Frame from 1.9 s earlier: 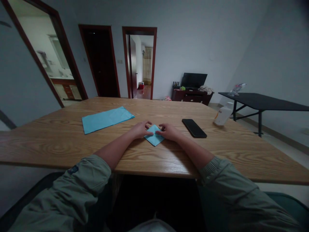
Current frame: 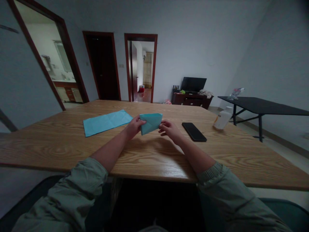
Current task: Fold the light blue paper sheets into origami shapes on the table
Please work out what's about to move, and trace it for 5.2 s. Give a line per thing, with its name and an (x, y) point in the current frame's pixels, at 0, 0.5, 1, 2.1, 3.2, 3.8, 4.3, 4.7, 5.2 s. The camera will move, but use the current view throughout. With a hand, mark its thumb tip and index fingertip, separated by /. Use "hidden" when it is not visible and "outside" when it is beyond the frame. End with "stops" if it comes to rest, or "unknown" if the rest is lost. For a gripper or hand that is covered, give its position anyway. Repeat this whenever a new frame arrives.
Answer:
light blue folded origami paper: (151, 123) (151, 122) (154, 126) (152, 127) (153, 129) (153, 130) (156, 129) (156, 127) (158, 125)
left hand: (147, 122)/(147, 118) (147, 121)/(147, 118) (149, 123)/(149, 120) (150, 123)/(153, 127) (151, 135)/(149, 127) (147, 134)/(150, 125) (151, 130)/(150, 125) (151, 130)/(152, 128) (153, 127)/(151, 125)
right hand: (159, 126)/(159, 125) (158, 130)/(158, 131) (156, 133)/(155, 130) (155, 132)/(154, 129) (183, 128)/(191, 122) (181, 126)/(189, 120) (157, 137)/(157, 126) (160, 132)/(157, 131) (161, 128)/(160, 126)

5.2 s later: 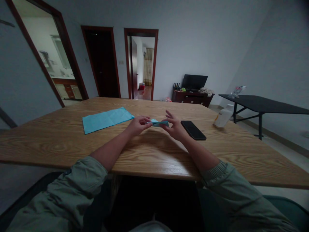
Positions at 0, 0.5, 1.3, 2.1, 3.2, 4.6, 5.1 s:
light blue folded origami paper: (158, 123) (159, 121) (161, 125) (160, 123) (152, 119) stops
left hand: (152, 124)/(151, 123) (152, 126)/(154, 125) (152, 123)/(153, 118) (152, 120)/(151, 115) (152, 123)/(151, 115) (147, 118)/(150, 115) (150, 124)/(148, 112)
right hand: (160, 126)/(160, 124) (161, 124)/(159, 122) (161, 125)/(161, 120) (163, 119)/(162, 115) (152, 124)/(153, 116) (159, 120)/(155, 115) (158, 122)/(158, 114)

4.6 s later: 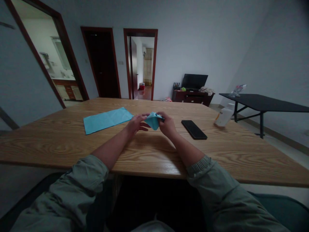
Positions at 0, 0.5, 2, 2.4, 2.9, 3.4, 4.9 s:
light blue folded origami paper: (154, 121) (153, 121) (154, 131) (155, 132) (156, 134) (156, 133) (156, 116)
left hand: (147, 117)/(150, 115) (151, 123)/(148, 112) (145, 129)/(150, 129) (149, 131)/(151, 130) (151, 142)/(153, 137) (151, 142)/(154, 136) (131, 125)/(130, 122)
right hand: (160, 120)/(156, 115) (159, 122)/(158, 113) (164, 127)/(160, 127) (160, 129)/(157, 126) (160, 137)/(157, 130) (160, 137)/(160, 136) (155, 125)/(158, 121)

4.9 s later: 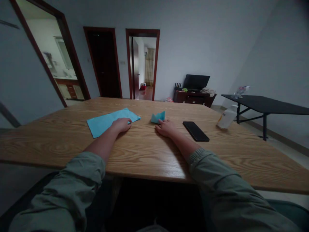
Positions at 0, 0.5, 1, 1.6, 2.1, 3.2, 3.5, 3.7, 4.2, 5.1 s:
light blue creased paper sheet: (112, 121) (109, 121) (122, 120) (143, 131) (145, 139) (147, 135) (149, 132) (150, 131) (153, 134) (153, 135)
left hand: (132, 126)/(131, 123) (126, 121)/(127, 119) (137, 119)/(140, 114) (136, 132)/(137, 127) (143, 132)/(144, 130) (144, 127)/(145, 113) (145, 124)/(141, 108) (146, 123)/(138, 106) (142, 119)/(146, 122) (150, 141)/(153, 131)
right hand: (156, 126)/(160, 122) (160, 124)/(161, 123) (162, 123)/(161, 125) (162, 124)/(159, 123) (154, 133)/(151, 126) (158, 132)/(159, 132) (160, 129)/(161, 123) (160, 129)/(160, 123) (165, 128)/(162, 126) (154, 134)/(154, 127)

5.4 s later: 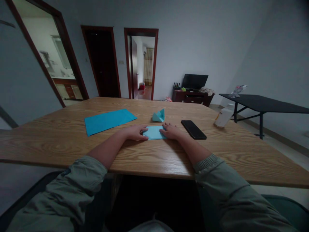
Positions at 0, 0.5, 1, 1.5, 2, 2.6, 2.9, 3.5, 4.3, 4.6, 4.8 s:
light blue creased paper sheet: (154, 132) (155, 132) (155, 132) (153, 129) (153, 131) (154, 127) (155, 127) (154, 123) (156, 130) stops
left hand: (147, 140)/(149, 130) (147, 140)/(148, 129) (147, 142)/(150, 127) (147, 128)/(148, 126) (148, 132)/(149, 129) (146, 135)/(149, 127) (146, 133)/(149, 128) (145, 125)/(146, 125) (146, 129)/(147, 122) (144, 126)/(145, 118) (144, 122)/(143, 121)
right hand: (160, 130)/(162, 125) (162, 131)/(163, 127) (162, 126)/(162, 119) (163, 121)/(160, 121) (161, 123)/(162, 125) (165, 119)/(166, 126) (165, 118)/(166, 125) (167, 117)/(167, 124) (168, 121)/(169, 115) (165, 127)/(163, 124) (166, 128)/(163, 126)

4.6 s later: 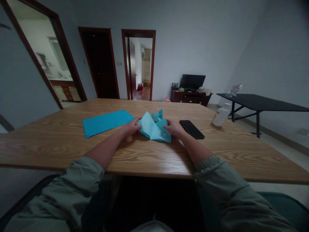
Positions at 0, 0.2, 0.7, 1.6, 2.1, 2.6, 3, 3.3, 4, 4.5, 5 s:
light blue creased paper sheet: (154, 130) (153, 130) (149, 131) (148, 133) (151, 133) (151, 132) (151, 133) (151, 133) (152, 135) (152, 134) (153, 132)
left hand: (143, 127)/(143, 118) (143, 123)/(141, 122) (142, 131)/(139, 123) (145, 131)/(147, 122) (145, 136)/(153, 133) (151, 142)/(154, 135) (151, 141)/(154, 135) (148, 137)/(151, 135) (143, 133)/(145, 130) (146, 136)/(142, 133) (145, 134)/(140, 131)
right hand: (164, 128)/(162, 125) (164, 128)/(161, 126) (161, 133)/(157, 129) (155, 137)/(151, 131) (156, 136)/(151, 133) (154, 142)/(152, 133) (155, 141)/(154, 134) (155, 136)/(155, 135) (160, 133)/(157, 130) (161, 131)/(160, 129) (162, 131)/(162, 127)

